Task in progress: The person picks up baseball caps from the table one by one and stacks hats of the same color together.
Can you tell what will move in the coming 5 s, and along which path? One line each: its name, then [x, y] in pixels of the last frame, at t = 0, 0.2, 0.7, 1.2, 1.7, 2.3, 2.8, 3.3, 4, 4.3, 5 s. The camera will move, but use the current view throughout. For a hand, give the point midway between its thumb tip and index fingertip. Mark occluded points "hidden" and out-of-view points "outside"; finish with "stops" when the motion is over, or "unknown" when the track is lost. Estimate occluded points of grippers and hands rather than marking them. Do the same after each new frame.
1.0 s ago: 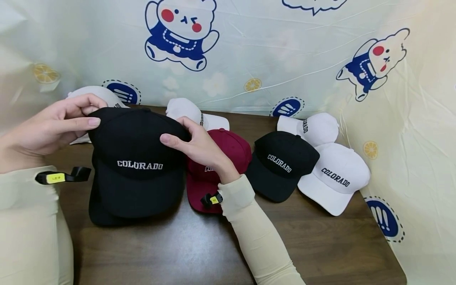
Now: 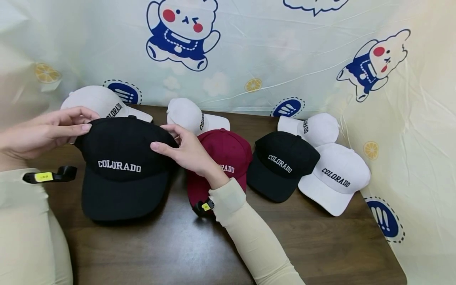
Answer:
black COLORADO baseball cap: [282, 165] [282, 165] [282, 165] [282, 165] [282, 165] [282, 165] [282, 165] [282, 165] [274, 166] [275, 162] [269, 131]
left hand: [87, 125] [89, 127] [94, 135] [96, 138] [97, 137] [96, 135] [114, 121] [163, 121] [172, 124] [171, 123] [168, 118]
right hand: [148, 137] [148, 138] [147, 142] [147, 145] [148, 145] [154, 141] [213, 119] [286, 125] [297, 148] [297, 141] [306, 118]

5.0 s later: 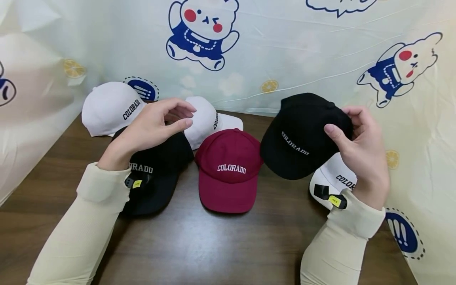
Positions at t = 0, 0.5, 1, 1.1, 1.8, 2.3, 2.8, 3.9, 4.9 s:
black COLORADO baseball cap: [304, 136] [299, 139] [240, 158] [233, 160] [213, 171] [209, 169] [194, 164] [142, 167] [139, 170]
left hand: [186, 117] [186, 114] [191, 116] [193, 118] [191, 141] [183, 134] [165, 123] [113, 127] [111, 135]
right hand: [326, 122] [324, 124] [262, 131] [254, 132] [229, 137] [230, 138] [219, 130] [172, 135] [166, 139]

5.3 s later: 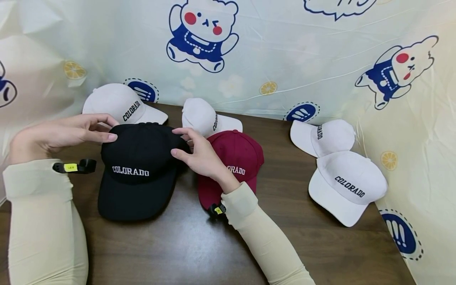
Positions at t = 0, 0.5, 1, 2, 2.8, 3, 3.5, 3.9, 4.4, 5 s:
white COLORADO baseball cap: [348, 187] [348, 187] [348, 187] [348, 187] [348, 187] [348, 187] [348, 187] [348, 187] [338, 185] [326, 184]
left hand: [109, 135] [110, 136] [107, 137] [102, 136] [97, 121] [110, 110] [191, 129] [248, 160] [269, 172] [275, 169]
right hand: [166, 141] [163, 144] [162, 145] [160, 149] [182, 135] [227, 129] [314, 142] [360, 164] unknown

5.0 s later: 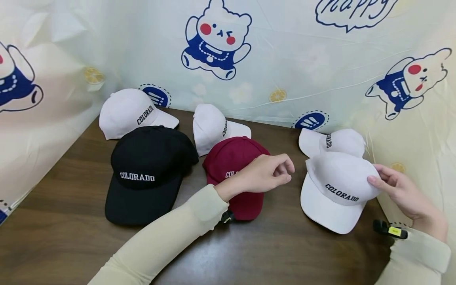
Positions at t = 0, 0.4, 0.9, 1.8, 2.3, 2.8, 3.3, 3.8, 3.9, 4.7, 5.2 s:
white COLORADO baseball cap: [339, 191] [327, 187] [319, 187] [318, 192] [315, 191] [313, 192] stops
left hand: [285, 175] [291, 163] [300, 158] [301, 163] [298, 162] [292, 159] [291, 159] [291, 159] [291, 158] [293, 160] [290, 163]
right hand: [360, 175] [344, 164] [336, 161] [336, 165] [332, 165] [327, 164] [324, 164] [330, 158] [335, 153] [361, 148] [346, 144]

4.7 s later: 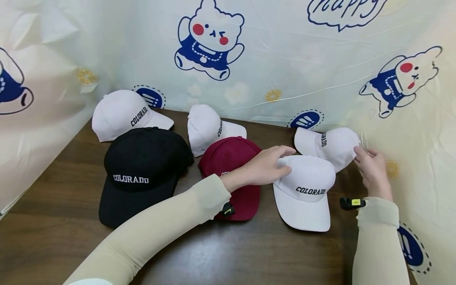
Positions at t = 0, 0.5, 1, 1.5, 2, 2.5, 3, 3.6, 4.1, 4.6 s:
white COLORADO baseball cap: [329, 145] [329, 145] [347, 132] [363, 122] [344, 146] [331, 162] [318, 179] [319, 191] [318, 189] [313, 188]
left hand: [287, 159] [284, 162] [282, 161] [280, 154] [280, 151] [288, 147] [296, 144] [299, 159] [301, 153] [296, 153]
right hand: [355, 146] [340, 143] [362, 128] [392, 119] [378, 140] [360, 151] [344, 161] [343, 164] [344, 158] [336, 161]

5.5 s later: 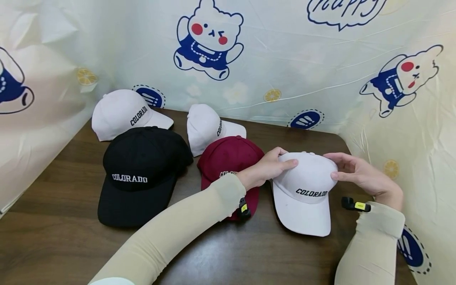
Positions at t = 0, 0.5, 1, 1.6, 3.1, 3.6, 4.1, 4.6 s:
white COLORADO baseball cap: [212, 127] [212, 127] [212, 127] [212, 127] [212, 127] [216, 128] [220, 128] [221, 127]
left hand: [288, 159] [286, 159] [285, 164] [286, 165] [215, 113] [193, 112] [190, 120] [203, 124]
right hand: [323, 167] [323, 167] [322, 166] [323, 167] [312, 144] [289, 143] [280, 148] [279, 153]

